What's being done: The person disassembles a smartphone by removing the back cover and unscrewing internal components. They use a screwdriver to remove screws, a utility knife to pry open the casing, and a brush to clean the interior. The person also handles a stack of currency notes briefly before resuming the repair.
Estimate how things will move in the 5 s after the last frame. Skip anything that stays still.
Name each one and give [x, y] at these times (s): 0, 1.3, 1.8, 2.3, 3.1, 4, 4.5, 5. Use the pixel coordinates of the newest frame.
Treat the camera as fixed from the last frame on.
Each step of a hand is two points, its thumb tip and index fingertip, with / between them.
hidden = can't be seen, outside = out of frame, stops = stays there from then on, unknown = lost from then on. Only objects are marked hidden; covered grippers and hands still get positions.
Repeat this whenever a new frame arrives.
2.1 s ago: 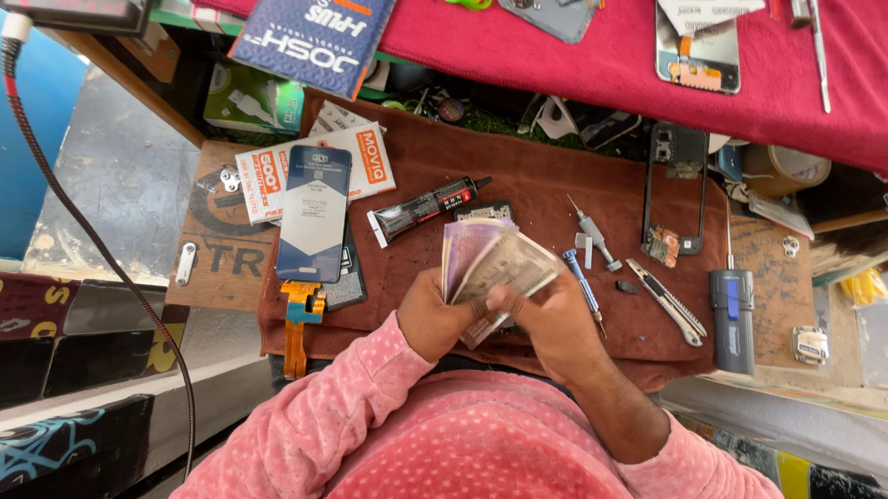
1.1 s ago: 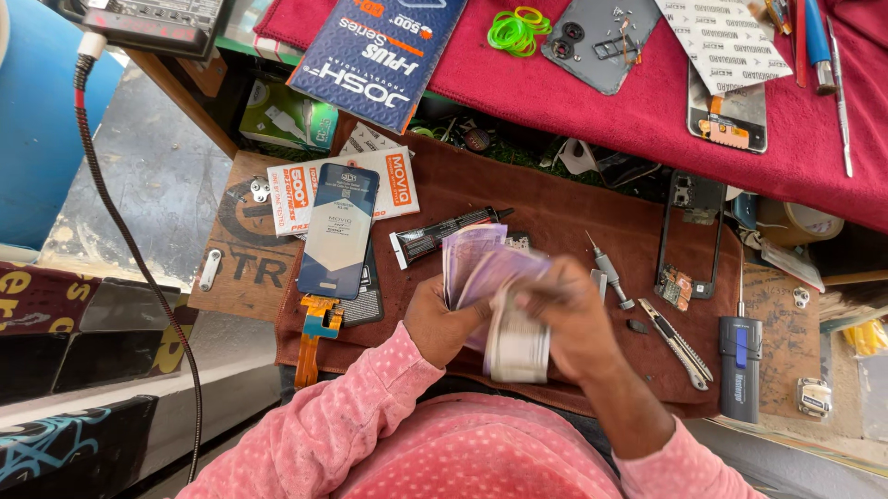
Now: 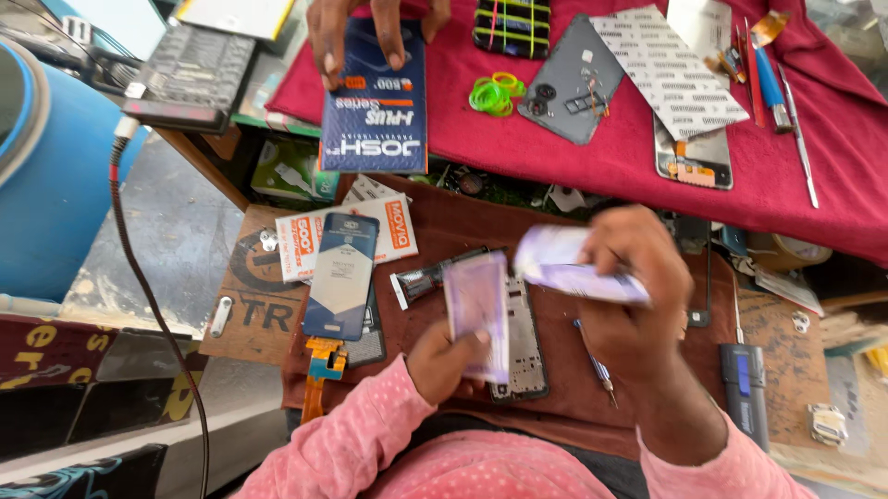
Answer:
stack of rupee banknotes: [576, 266] [503, 193] stops
phone chassis with silver metal plate: [520, 344] [520, 344] [529, 324] [598, 349] [529, 331] [505, 323] [498, 325] [500, 335]
black hollow phone back housing: [695, 277] hidden [653, 266] stops
left hand: [483, 336]/[496, 343] [485, 352]/[497, 340] [500, 372]/[530, 354] [541, 391]/[553, 309] [492, 408]/[514, 332] [501, 414]/[512, 338] stops
right hand: [593, 270]/[604, 271] [600, 269]/[591, 247] [632, 338]/[637, 332] [617, 336]/[610, 310] [583, 312]/[586, 300] [523, 275]/[524, 273] stops

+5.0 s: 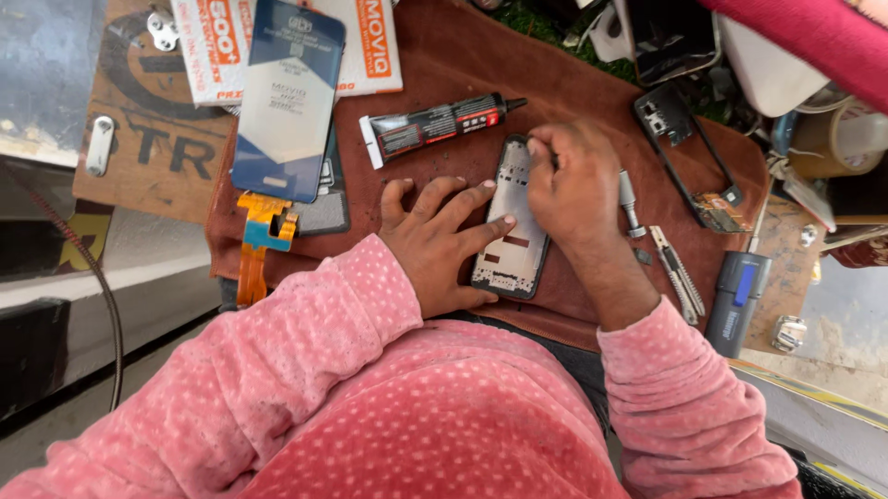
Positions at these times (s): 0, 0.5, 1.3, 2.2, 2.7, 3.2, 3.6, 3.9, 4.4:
small flat metal blade: hidden hidden hidden hidden hidden hidden [542, 156] [539, 148] [526, 165]

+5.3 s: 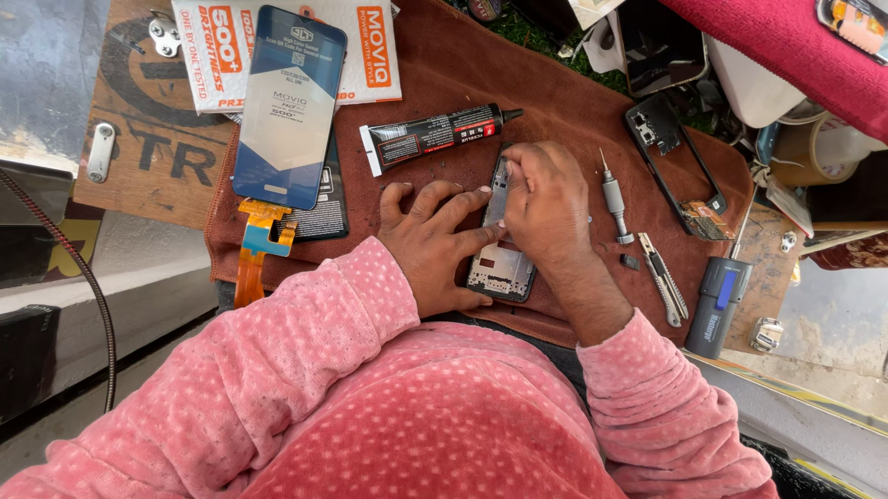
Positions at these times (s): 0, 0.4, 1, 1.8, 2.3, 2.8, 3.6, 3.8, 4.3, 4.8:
phone chassis with silver metal plate: [505, 238] [508, 230] [503, 237] [511, 220] [512, 223] [517, 231] [585, 239] [521, 197] [515, 207] [508, 215]
left hand: [479, 311]/[498, 233] [480, 309]/[494, 237] [477, 310]/[482, 231] [478, 316]/[477, 212] [472, 300]/[489, 224] [487, 313]/[493, 222] [519, 354]/[533, 214] [488, 279]/[489, 217] [481, 285]/[485, 229] [474, 288]/[470, 225]
right hand: [513, 166]/[510, 157] [510, 190]/[506, 182] [512, 178]/[508, 171] [489, 243]/[485, 232] [484, 284]/[476, 271] [561, 252]/[557, 244] [655, 299]/[641, 285] [553, 225]/[552, 215] [533, 142]/[540, 145] [510, 147]/[514, 154]

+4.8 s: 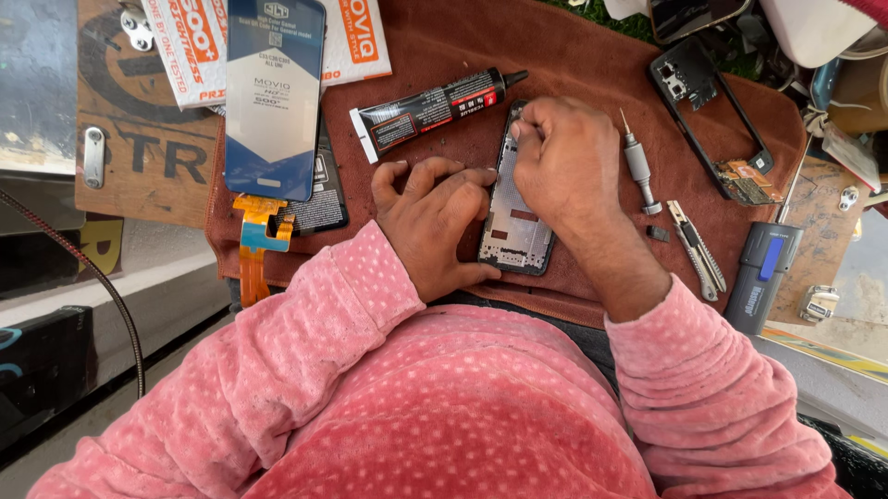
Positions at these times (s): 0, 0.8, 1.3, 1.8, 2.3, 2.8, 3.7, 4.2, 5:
phone chassis with silver metal plate: [519, 201] [532, 189] [539, 211] [655, 352] [550, 195] [541, 207] [472, 224] [482, 237] [479, 235]
small flat metal blade: hidden hidden hidden [741, 474] hidden hidden [694, 200] stops
silver utility knife: [697, 249] [697, 249] [697, 249] [697, 249] [697, 249] [678, 252] [640, 257] [615, 239] [569, 211]
left hand: [488, 281]/[477, 216] [491, 280]/[494, 211] [503, 296]/[484, 238] [545, 486]/[513, 342] [479, 267]/[502, 198] [498, 287]/[502, 193] [446, 153]/[486, 111] [481, 186]/[494, 126] [472, 195]/[489, 135]
right hand: [518, 124]/[523, 130] [487, 269]/[495, 266] [580, 249]/[570, 241] [748, 454]/[722, 436] [534, 275]/[528, 268] [680, 224]/[681, 212] [640, 255]/[671, 231] [576, 217]/[558, 207] [513, 183]/[521, 164]

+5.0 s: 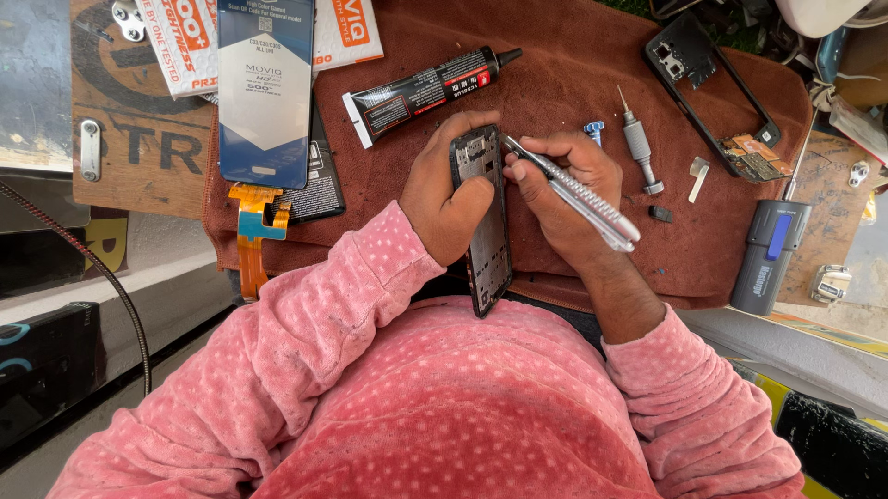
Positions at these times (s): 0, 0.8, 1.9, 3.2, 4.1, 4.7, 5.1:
phone chassis with silver metal plate: [484, 220] [486, 224] [488, 223] [493, 208] [496, 206] [516, 203] [581, 362]
silver utility knife: [574, 194] [580, 230] [710, 223] [736, 223] stops
blue-handled double-ended brush: hidden hidden hidden hidden outside outside [732, 269]
left hand: [475, 181]/[491, 119] [474, 181]/[496, 123] [471, 186]/[509, 126] [490, 160]/[512, 105] [493, 121]/[511, 94] [493, 183]/[480, 79] [426, 237]/[576, 253]
right hand: [517, 168]/[524, 148] [521, 198]/[533, 191] [684, 237]/[705, 233] [779, 155]/[786, 174] outside outside [664, 253]/[621, 262]

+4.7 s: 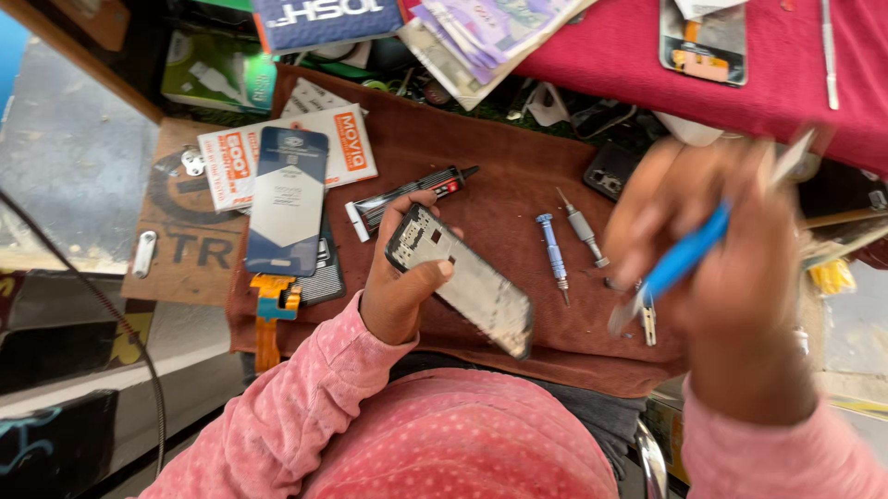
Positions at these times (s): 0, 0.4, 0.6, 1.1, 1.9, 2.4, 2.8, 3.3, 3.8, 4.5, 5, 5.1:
phone chassis with silver metal plate: [461, 280] [514, 399] [482, 416] [477, 419] [468, 415] [451, 410] [454, 410] [453, 412] [458, 408] [462, 412] stops
blue-handled double-ended brush: [694, 249] [628, 317] [613, 347] [616, 390] [567, 370] [534, 390] [531, 384] [526, 391] [535, 366] [552, 362] [544, 380] [523, 406]
left hand: [439, 266]/[427, 196] [375, 299]/[490, 308] [455, 296]/[531, 305] [477, 311]/[532, 314] [477, 312]/[532, 319] [476, 310]/[534, 320] [475, 310]/[523, 328] stops
right hand: [769, 176]/[689, 200] [576, 310]/[551, 321] [597, 335]/[590, 300] [593, 373]/[590, 343] [534, 373]/[550, 351] [512, 383]/[524, 369] [507, 385]/[524, 377] [499, 390]/[510, 383] [504, 392]/[509, 377] [519, 386]/[524, 375] [510, 410]/[523, 397] [511, 396]/[528, 395]

